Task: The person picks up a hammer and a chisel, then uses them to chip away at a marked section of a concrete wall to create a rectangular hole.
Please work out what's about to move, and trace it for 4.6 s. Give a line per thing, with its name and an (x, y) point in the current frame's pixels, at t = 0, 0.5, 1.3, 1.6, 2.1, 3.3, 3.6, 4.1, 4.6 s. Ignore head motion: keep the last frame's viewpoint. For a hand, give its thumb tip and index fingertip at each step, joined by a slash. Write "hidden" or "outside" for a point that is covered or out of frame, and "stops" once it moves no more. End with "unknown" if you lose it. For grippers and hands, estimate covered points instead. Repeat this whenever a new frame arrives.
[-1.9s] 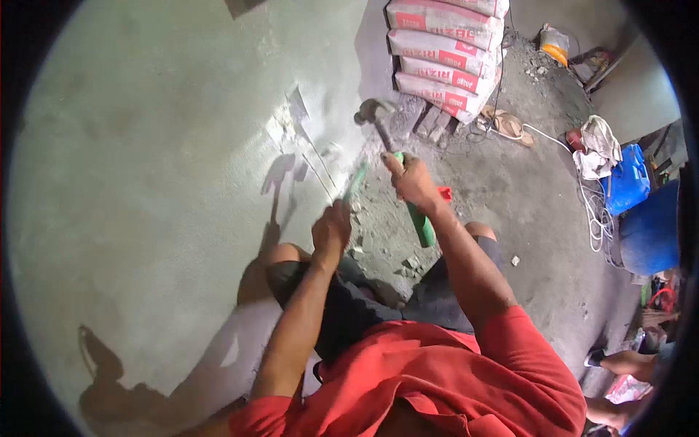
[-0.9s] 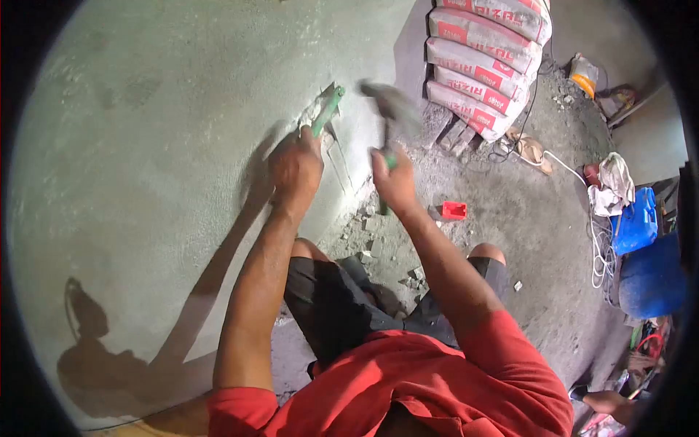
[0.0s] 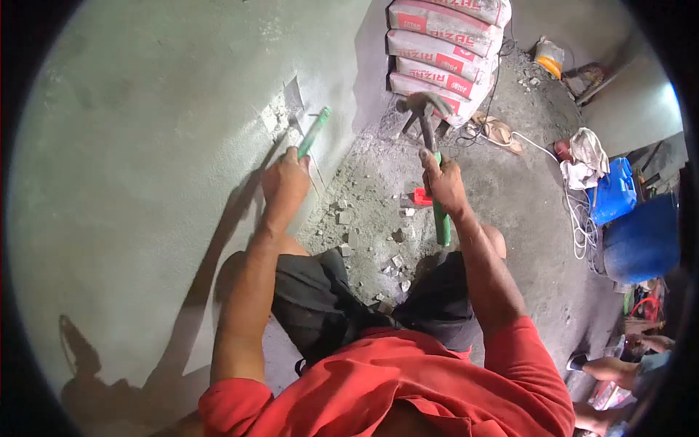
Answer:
claw hammer with green handle: (434, 162) (401, 157) (386, 161) (392, 163) (404, 155) (342, 174) (356, 189) (374, 188) (379, 168)
chisel with green pipe handle: (300, 152) (285, 149) (298, 171) (287, 168) (293, 175) (286, 173) (276, 171) (265, 165) (273, 163)
left hand: (306, 153)/(295, 153) (291, 148)/(276, 146) (304, 172)/(298, 176) (295, 168)/(289, 175) (301, 174)/(293, 182) (293, 173)/(282, 177) (285, 174)/(274, 180) (272, 150)/(275, 159) (281, 162)/(267, 157)
right hand: (423, 148)/(425, 167) (394, 152)/(394, 167) (380, 161)/(378, 176) (384, 163)/(381, 177) (394, 163)/(388, 172) (331, 161)/(334, 180) (350, 173)/(345, 192) (364, 177)/(367, 193) (374, 161)/(371, 178)

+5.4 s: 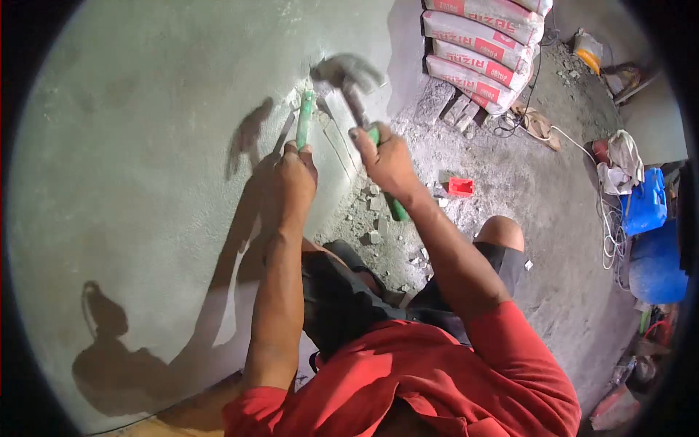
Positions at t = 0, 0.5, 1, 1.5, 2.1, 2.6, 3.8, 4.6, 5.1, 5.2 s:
claw hammer with green handle: (371, 135) (414, 146) (423, 131) (413, 120) (438, 139) (446, 131) (404, 117) (412, 118) (442, 124) (442, 124)
chisel with green pipe handle: (300, 147) (294, 158) (291, 153) (322, 139) (322, 146) (338, 128) (352, 118) (356, 120) (330, 144) (308, 146)
left hand: (308, 145)/(297, 150) (299, 160)/(288, 150) (299, 156)/(287, 149) (332, 132)/(337, 142) (336, 134)/(331, 142) (351, 110)/(348, 118) (364, 98)/(360, 104) (361, 99)/(361, 106) (340, 143)/(338, 144) (316, 146)/(312, 145)
right hand: (352, 130)/(368, 139) (404, 145)/(402, 158) (401, 143)/(395, 149) (397, 123)/(399, 134) (429, 139)/(429, 142) (439, 120)/(434, 130) (391, 108)/(393, 114) (398, 114)/(401, 118) (428, 122)/(432, 125) (424, 125)/(429, 129)

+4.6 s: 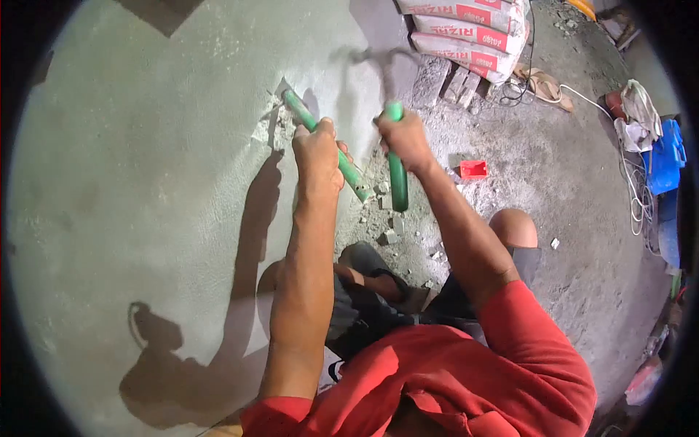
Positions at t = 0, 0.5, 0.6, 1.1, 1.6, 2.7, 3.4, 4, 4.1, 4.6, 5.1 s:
claw hammer with green handle: (394, 120) (425, 127) (422, 129) (371, 134) (314, 137) (350, 141) (386, 145) (349, 92) (348, 72) (416, 166) (393, 144)
chisel with green pipe handle: (327, 142) (305, 175) (288, 177) (270, 182) (270, 191) (290, 181) (280, 174) (274, 182) (274, 180) (348, 197) (294, 180)
left hand: (328, 117)/(329, 126) (315, 173)/(316, 171) (294, 178)/(292, 174) (274, 177)/(276, 184) (273, 174)/(281, 186) (300, 181)/(297, 181) (282, 167)/(285, 172) (276, 164)/(287, 172) (275, 166)/(285, 175) (353, 195)/(345, 197) (296, 169)/(298, 178)
right hand: (377, 120)/(383, 122) (406, 129)/(414, 130) (401, 136)/(409, 137) (345, 157)/(357, 146) (326, 158)/(336, 145) (355, 158)/(363, 141) (371, 158)/(379, 149) (324, 106)/(341, 99) (312, 92)/(338, 74) (401, 172)/(409, 165) (368, 150)/(386, 154)

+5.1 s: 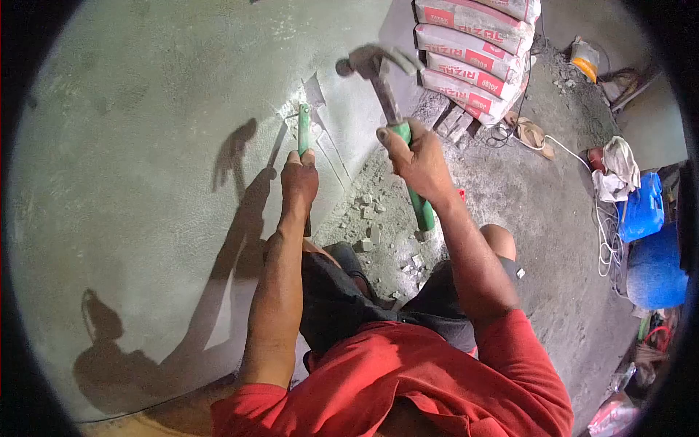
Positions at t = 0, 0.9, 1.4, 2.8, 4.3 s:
claw hammer with green handle: (401, 133) (352, 95) (341, 103) (376, 120) (392, 104)
chisel with green pipe handle: (304, 158) (297, 155) (298, 156) (270, 133) (277, 117)
left hand: (310, 148)/(306, 159) (300, 140)/(306, 149) (302, 141)/(307, 149) (278, 128)/(271, 146) (275, 111)/(263, 121)
right hand: (383, 132)/(393, 142) (334, 103)/(345, 102) (334, 114)/(347, 109) (375, 124)/(375, 133) (390, 98)/(384, 125)

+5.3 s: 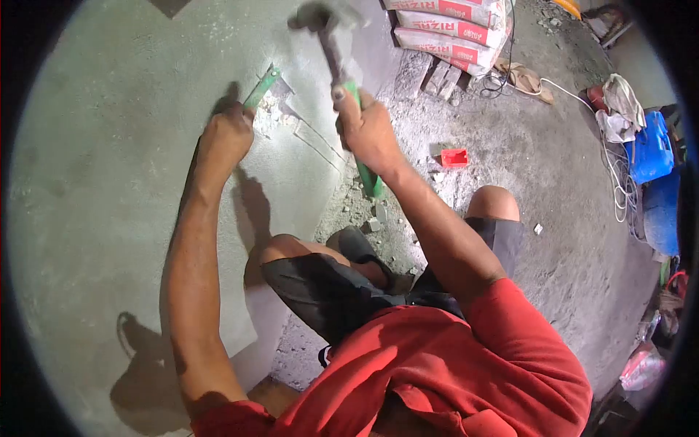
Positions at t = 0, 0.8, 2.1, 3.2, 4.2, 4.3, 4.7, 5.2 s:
claw hammer with green handle: (347, 93) (388, 87) (481, 159) (364, 103) (388, 146) (393, 149) (398, 142) (372, 104)
chisel with green pipe handle: (247, 110) (269, 133) (278, 154) (279, 109) (307, 159) (304, 148) (279, 126) (279, 128)
left hand: (248, 109)/(237, 115) (278, 130)/(265, 133) (289, 151)/(279, 155) (291, 103)/(274, 105) (316, 154)/(306, 159) (312, 141)/(303, 149) (286, 120)/(280, 132) (286, 118)/(284, 129)
right hand: (339, 88)/(342, 113) (387, 80)/(380, 107) (494, 140)/(471, 158) (351, 99)/(343, 124) (381, 135)/(380, 156) (387, 141)/(388, 162) (392, 134)/(389, 158) (351, 122)/(349, 132)

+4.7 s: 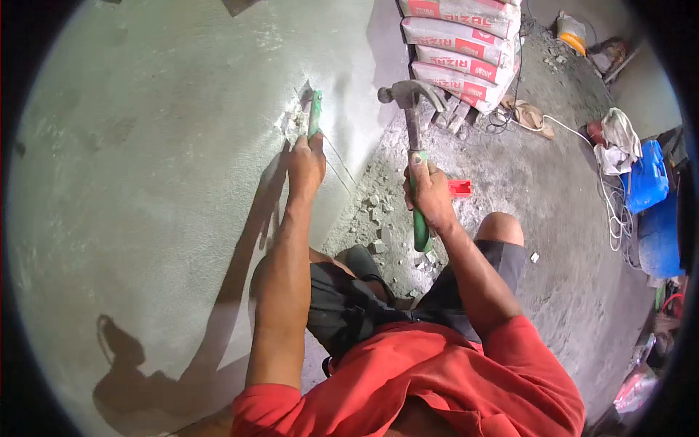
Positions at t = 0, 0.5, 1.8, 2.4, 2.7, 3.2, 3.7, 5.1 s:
claw hammer with green handle: (417, 161) (399, 126) (391, 127) (419, 172) (416, 144) (357, 147) (352, 149) (357, 142)
chisel with green pipe handle: (311, 137) (310, 139) (320, 154) (306, 168) (304, 160) (300, 157) (300, 163) (304, 151)
left hand: (319, 131)/(311, 142) (318, 131)/(313, 141) (321, 138)/(326, 151) (313, 162)/(307, 170) (311, 154)/(307, 164) (304, 151)/(302, 162) (302, 155)/(308, 164) (307, 140)/(308, 153)
right hand: (414, 153)/(408, 175) (381, 139)/(376, 148) (377, 126)/(380, 139) (418, 166)/(412, 186) (417, 147)/(404, 166) (344, 155)/(354, 158) (340, 154)/(355, 155) (344, 146)/(352, 148)

